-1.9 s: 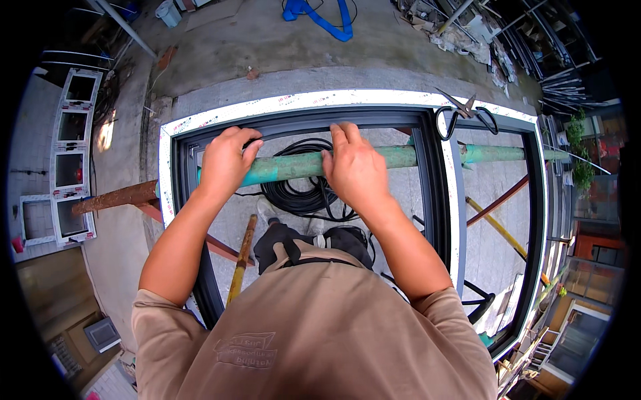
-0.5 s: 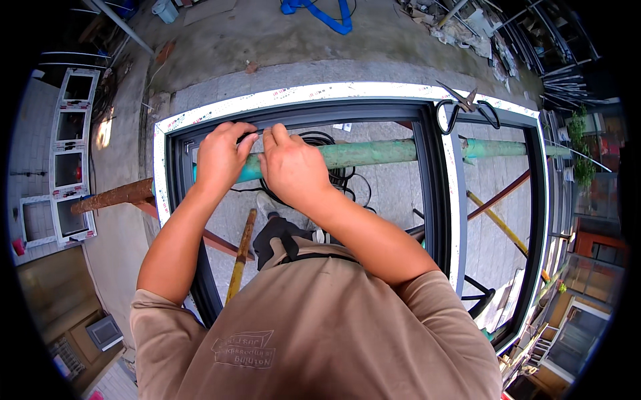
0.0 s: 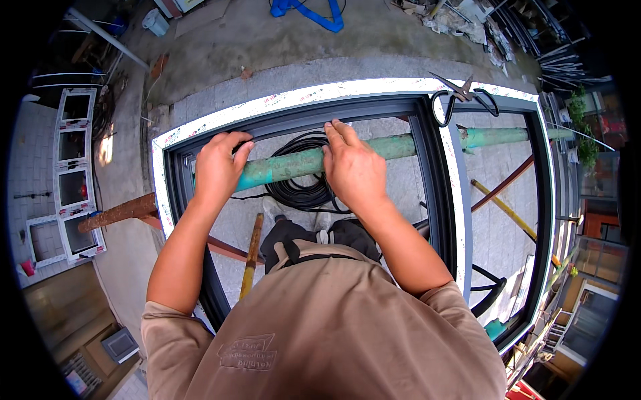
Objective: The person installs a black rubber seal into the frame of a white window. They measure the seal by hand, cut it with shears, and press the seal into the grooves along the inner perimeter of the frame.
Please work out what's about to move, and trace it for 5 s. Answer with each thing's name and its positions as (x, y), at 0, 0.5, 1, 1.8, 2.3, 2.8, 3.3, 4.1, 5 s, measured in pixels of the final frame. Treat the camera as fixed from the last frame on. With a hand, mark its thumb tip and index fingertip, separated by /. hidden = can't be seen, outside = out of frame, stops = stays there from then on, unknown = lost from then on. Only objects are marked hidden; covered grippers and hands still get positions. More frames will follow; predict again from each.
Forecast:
black rubber seal strip: (244, 143) (244, 144) (245, 143) (237, 162) (214, 156) (225, 148) (225, 148) (220, 151) (220, 146)
left hand: (249, 146)/(246, 138) (250, 147)/(247, 139) (250, 146)/(247, 138) (231, 190)/(224, 174) (199, 167)/(198, 161) (211, 163)/(208, 153) (203, 165)/(206, 155) (205, 165)/(206, 160) (211, 160)/(209, 154)
right hand: (326, 150)/(331, 127) (341, 143)/(344, 124) (289, 158)/(289, 132) (275, 157)/(263, 137) (275, 159)/(258, 138) (271, 164)/(256, 143) (265, 158)/(251, 139) (243, 162)/(234, 146) (232, 166)/(228, 158)

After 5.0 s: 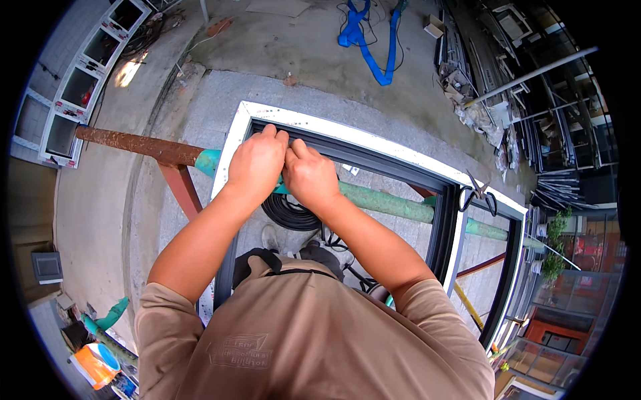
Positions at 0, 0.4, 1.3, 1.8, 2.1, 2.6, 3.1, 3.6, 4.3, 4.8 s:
black-handled shears: (479, 194) (479, 194) (479, 194) (479, 194) (479, 194) (471, 188) (491, 186) (490, 179) (317, 199) (292, 190)
black rubber seal strip: (288, 143) (280, 147) (295, 150) (294, 150) (294, 151) (272, 149) (263, 155) (264, 165) (257, 140) (256, 143)
left hand: (275, 151)/(275, 145) (264, 149)/(269, 142) (265, 153)/(268, 148) (264, 150)/(267, 147) (264, 148)/(267, 143) (258, 151)/(262, 145) (258, 173)/(255, 150) (262, 191)/(252, 174) (247, 151)/(248, 143) (247, 147)/(250, 140)
right hand: (289, 166)/(289, 157) (287, 168)/(291, 158) (325, 176)/(329, 157) (322, 183)/(326, 161) (364, 185)/(368, 165) (485, 205)/(491, 199) (490, 198)/(490, 198) (492, 179)/(471, 172) (318, 208)/(326, 224) (292, 192)/(293, 217)

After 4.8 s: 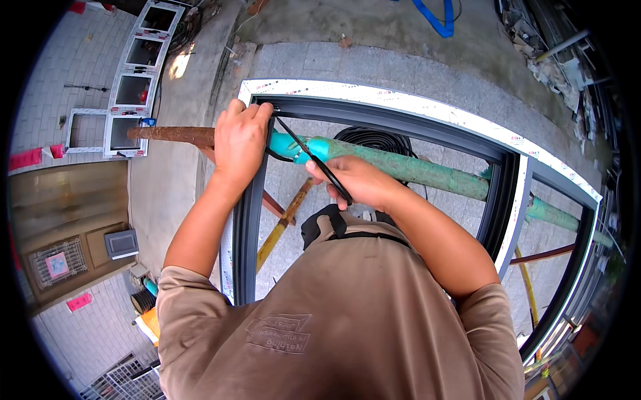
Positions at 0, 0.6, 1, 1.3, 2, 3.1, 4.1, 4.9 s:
black-handled shears: (316, 160) (312, 155) (312, 152) (309, 154) (308, 154) (322, 159) (364, 135) (328, 167)
right hand: (305, 164)/(319, 188) (305, 155)/(314, 186) (306, 154)/(312, 184) (299, 155)/(308, 183) (300, 158)/(306, 185) (325, 171)/(346, 183) (365, 144)/(362, 162) (327, 179)/(341, 194)

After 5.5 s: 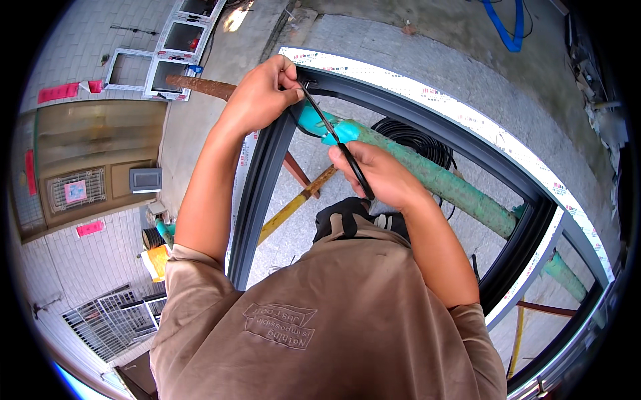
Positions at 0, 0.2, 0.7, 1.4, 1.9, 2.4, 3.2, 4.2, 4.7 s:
black-handled shears: (339, 143) (337, 140) (336, 139) (340, 139) (346, 133) (345, 135) (372, 130) (318, 163) (291, 167)
black rubber seal strip: (292, 100) (293, 100) (292, 99) (294, 101) (297, 98) (296, 99) (315, 121) (344, 169) (324, 88)
left hand: (297, 95)/(291, 82) (296, 95)/(290, 81) (296, 95)/(291, 80) (295, 95)/(289, 81) (299, 93)/(290, 81) (299, 91)/(288, 80) (314, 124)/(316, 112) (318, 151)/(331, 167) (289, 155)/(305, 174)
right hand: (328, 149)/(347, 177) (328, 146)/(346, 172) (327, 144)/(335, 171) (325, 145)/(348, 172) (330, 143)/(358, 165) (331, 148)/(360, 167) (363, 154)/(377, 164) (355, 175)/(360, 160) (334, 90)/(330, 86)

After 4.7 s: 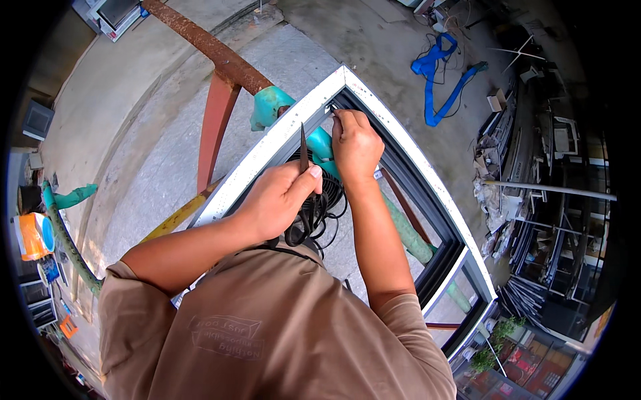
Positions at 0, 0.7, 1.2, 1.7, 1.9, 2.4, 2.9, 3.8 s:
black rubber seal strip: (333, 114) (336, 114) (334, 113) (337, 113) (335, 114) (337, 116) (343, 122) (313, 184)
left hand: (317, 169)/(312, 191) (320, 167)/(313, 188) (319, 171)/(314, 193) (318, 171)/(312, 192) (317, 169)/(312, 190) (315, 169)/(310, 191) (315, 168)/(308, 190) (300, 161)/(297, 183)
right hand: (340, 121)/(340, 115) (344, 123)/(342, 117) (341, 125)/(340, 119) (343, 135)/(342, 118) (342, 138)/(342, 120) (343, 142)/(345, 125) (353, 147)/(354, 131) (319, 194)/(323, 185)

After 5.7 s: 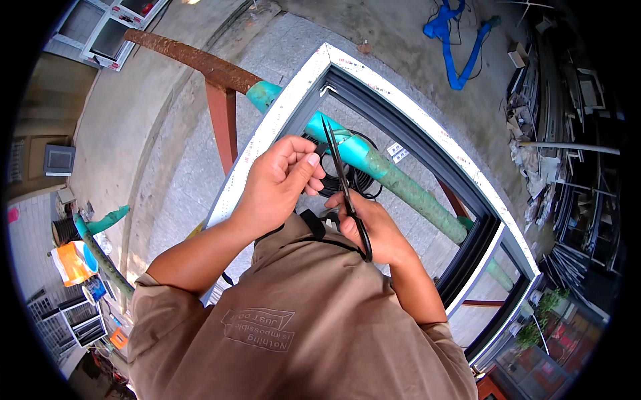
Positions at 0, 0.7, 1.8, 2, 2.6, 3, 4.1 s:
black-handled shears: (347, 195) (338, 197) (352, 184) (357, 174) (337, 190) (335, 190) (365, 145)
right hand: (334, 222)/(335, 207) (320, 226)/(333, 216) (332, 210)/(344, 213) (332, 193)/(340, 198) (321, 208)/(330, 209) (320, 210)/(330, 213) (322, 169)/(329, 161)

